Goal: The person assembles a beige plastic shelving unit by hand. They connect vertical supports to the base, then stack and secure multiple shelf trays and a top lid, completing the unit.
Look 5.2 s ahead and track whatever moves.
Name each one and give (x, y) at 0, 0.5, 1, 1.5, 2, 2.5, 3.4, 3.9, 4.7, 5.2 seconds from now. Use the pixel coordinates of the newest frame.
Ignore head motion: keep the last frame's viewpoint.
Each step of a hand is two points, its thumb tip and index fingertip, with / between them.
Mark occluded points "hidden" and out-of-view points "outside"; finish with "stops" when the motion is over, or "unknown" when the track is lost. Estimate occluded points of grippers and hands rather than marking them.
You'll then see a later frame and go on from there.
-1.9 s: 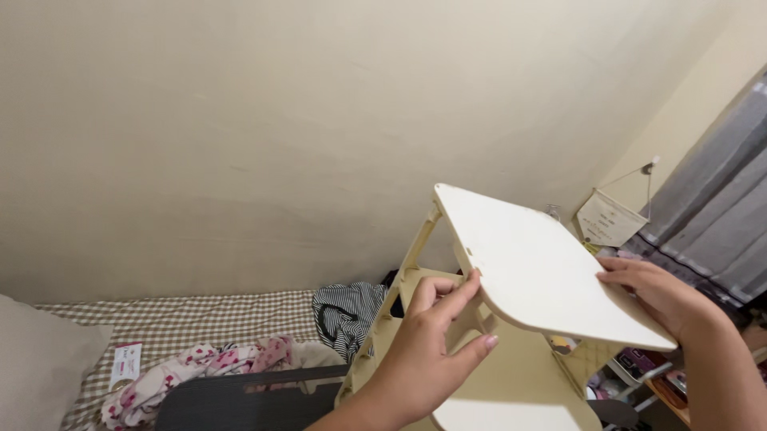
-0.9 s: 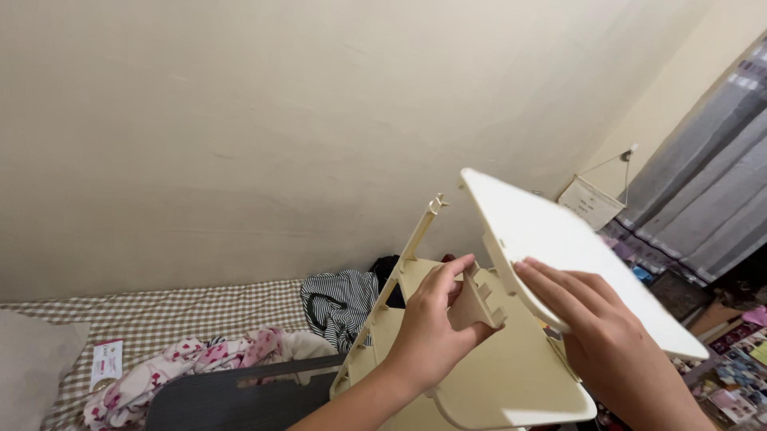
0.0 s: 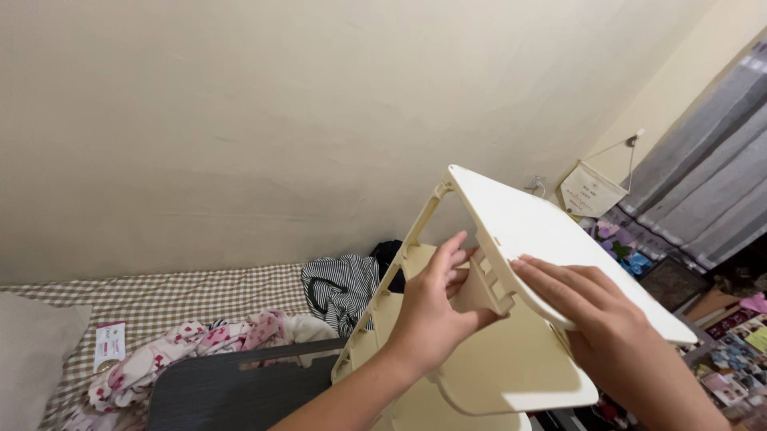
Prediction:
white plastic top lid: (551, 251) (546, 248) (550, 257) (555, 257) (538, 260) (533, 263) stops
beige plastic shelving unit: (455, 365) (446, 372) (449, 377) (456, 371) (456, 349) (460, 333) (457, 350) (460, 354) (459, 358) (453, 355)
left hand: (507, 314)/(462, 233) (505, 310)/(473, 237) (508, 315)/(463, 233) (465, 279)/(461, 231) (457, 213)/(446, 191) (442, 209)/(451, 210) (444, 211)/(451, 211) (446, 211)/(450, 211) (442, 212)/(448, 210) (438, 211)/(445, 208)
right hand: (569, 320)/(517, 260) (570, 321)/(520, 262) (559, 337)/(517, 274) (540, 226)/(524, 197) (467, 186)/(459, 178) (454, 193)/(452, 180) (457, 215)/(453, 179) (461, 215)/(453, 180) (461, 220)/(449, 184) (462, 220)/(448, 185)

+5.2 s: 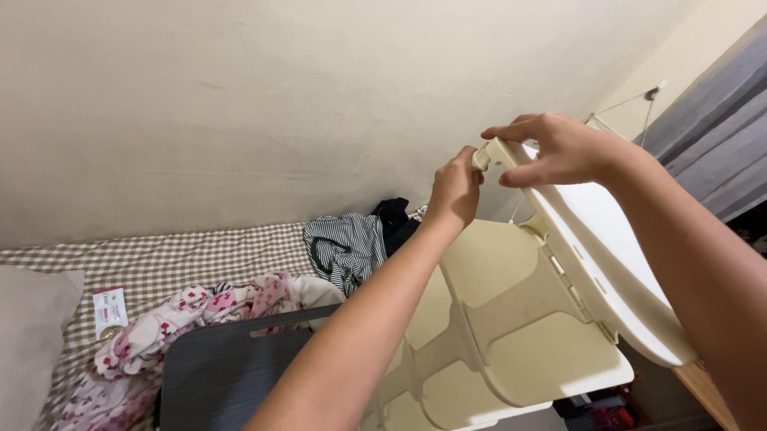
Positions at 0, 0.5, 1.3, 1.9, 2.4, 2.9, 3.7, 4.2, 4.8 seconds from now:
white plastic top lid: (599, 239) (594, 237) (600, 236) (621, 204) stops
beige plastic shelving unit: (485, 333) (484, 334) (485, 332) (481, 333) (481, 333) (481, 333) (463, 336) (472, 314) (465, 308)
left hand: (472, 169)/(480, 166) (475, 171)/(481, 170) (477, 165)/(484, 166) (510, 210)/(510, 250) (551, 221)/(555, 247) (716, 399)/(702, 362) (645, 276)/(611, 263) (627, 252)/(596, 241) (579, 235)/(554, 225)
right hand: (508, 181)/(487, 137) (506, 179)/(487, 135) (502, 179)/(488, 133) (575, 357)/(580, 227) (618, 366)/(620, 236) outside/(728, 232) (602, 243)/(567, 229) (575, 225)/(548, 231) (595, 190)/(599, 182)

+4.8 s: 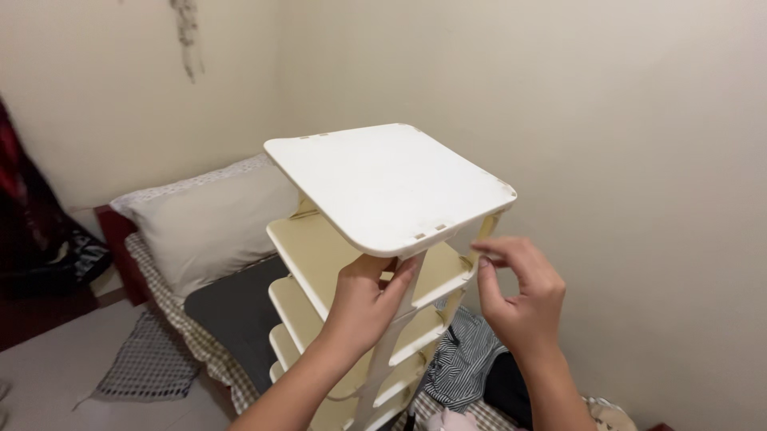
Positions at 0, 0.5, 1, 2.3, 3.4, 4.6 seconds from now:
white plastic top lid: (389, 183) (419, 179) (433, 186) (431, 190) (434, 188) (427, 179)
beige plastic shelving unit: (366, 323) (389, 304) (395, 304) (396, 304) (399, 311) (407, 316)
left hand: (412, 265)/(410, 249) (418, 252)/(414, 251) (413, 255)/(410, 258) (405, 254)/(404, 255) (401, 246)/(395, 244) (489, 206)/(500, 198)
right hand: (482, 258)/(476, 240) (445, 233)/(445, 210) (449, 231)/(441, 209) (456, 235)/(439, 218) (445, 256)/(439, 216) (486, 216)/(481, 196)

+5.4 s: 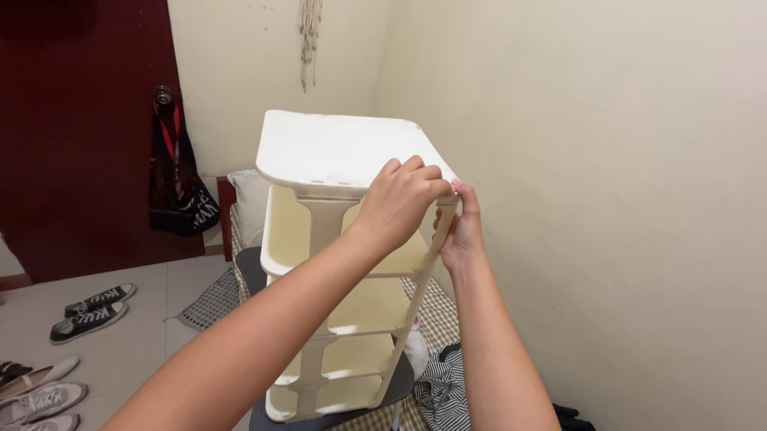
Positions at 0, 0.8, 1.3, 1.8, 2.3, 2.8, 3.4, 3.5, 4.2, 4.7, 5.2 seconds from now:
beige plastic shelving unit: (345, 299) (348, 297) (345, 297) (341, 299) (344, 302) (351, 280) (351, 280) (351, 280) (351, 280) (351, 280) (323, 252)
left hand: (426, 198)/(441, 195) (317, 181)/(292, 165) (310, 163)/(331, 183) (313, 170)/(327, 183) (317, 175)/(341, 195) (219, 178)/(243, 188) (118, 179)/(137, 177) (160, 171)/(171, 166) (322, 143)/(333, 141) (349, 153)/(371, 178) (355, 142)/(354, 173)
right hand: (458, 182)/(446, 196) (452, 181)/(442, 189) (365, 189)/(358, 194) (349, 175)/(322, 182) (352, 180)/(330, 177) (315, 217)/(341, 207) (248, 207)/(274, 193) (257, 192)/(283, 179) (317, 172)/(335, 165) (318, 171)/(346, 178) (288, 146)/(319, 152)

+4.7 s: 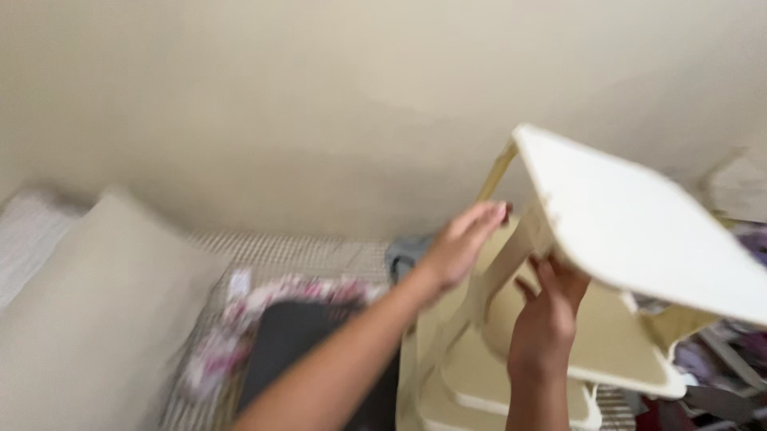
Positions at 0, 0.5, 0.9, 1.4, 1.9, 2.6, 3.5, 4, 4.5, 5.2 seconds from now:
white plastic top lid: (641, 225) (635, 230) (624, 237) (614, 227) (614, 223) (563, 213) (591, 239) (555, 213) (600, 216) (622, 205)
beige plastic shelving unit: (515, 353) (486, 308) (466, 296) (450, 284) (448, 279) (440, 276) (477, 296) (455, 284) (470, 299) (485, 292)
left hand: (502, 209)/(509, 213) (556, 192)/(594, 227) (551, 207)/(596, 240) (552, 207)/(591, 240) (556, 208)/(587, 245) (510, 189)/(510, 162) (528, 195)/(532, 187) (504, 190)/(498, 162) (571, 218)/(593, 260) (587, 205)/(590, 226)
right hand: (556, 269)/(575, 241) (584, 288)/(599, 247) (599, 269)/(597, 250) (591, 272)/(585, 254) (606, 285)/(592, 268) (533, 180)/(570, 171) (536, 182)/(528, 156) (527, 186)/(560, 161) (530, 292)/(550, 226) (578, 289)/(607, 221)

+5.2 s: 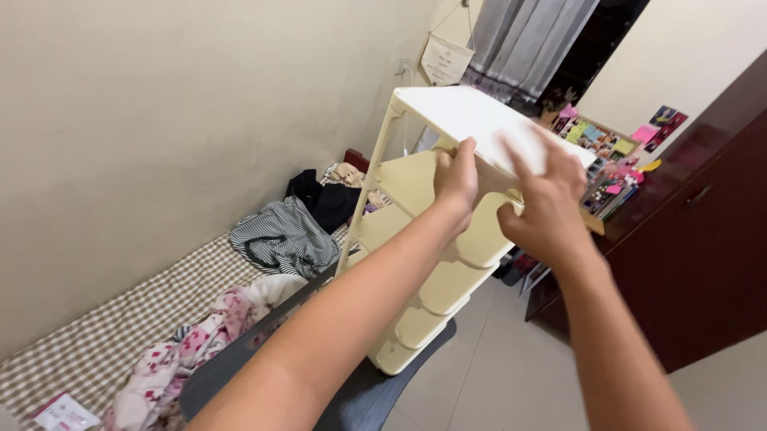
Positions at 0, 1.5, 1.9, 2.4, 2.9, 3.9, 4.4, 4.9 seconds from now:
white plastic top lid: (489, 128) (509, 143) (500, 136) (493, 137) (487, 145) (489, 148) (486, 146) (503, 145)
beige plastic shelving unit: (413, 245) (425, 269) (427, 268) (420, 265) (417, 271) (415, 267) (434, 249) (450, 245)
left hand: (468, 138)/(460, 152) (417, 106)/(417, 118) (396, 115)/(442, 132) (438, 137)/(441, 151) (427, 135)/(440, 159) (403, 141)/(434, 153) (401, 149)/(431, 159) (394, 136)/(425, 145)
right hand: (511, 203)/(516, 147) (542, 207)/(498, 209) (566, 198)/(530, 196) (528, 195)/(530, 204) (439, 151)/(421, 148) (452, 191)/(451, 174) (419, 179)/(417, 156) (448, 130)/(445, 139)

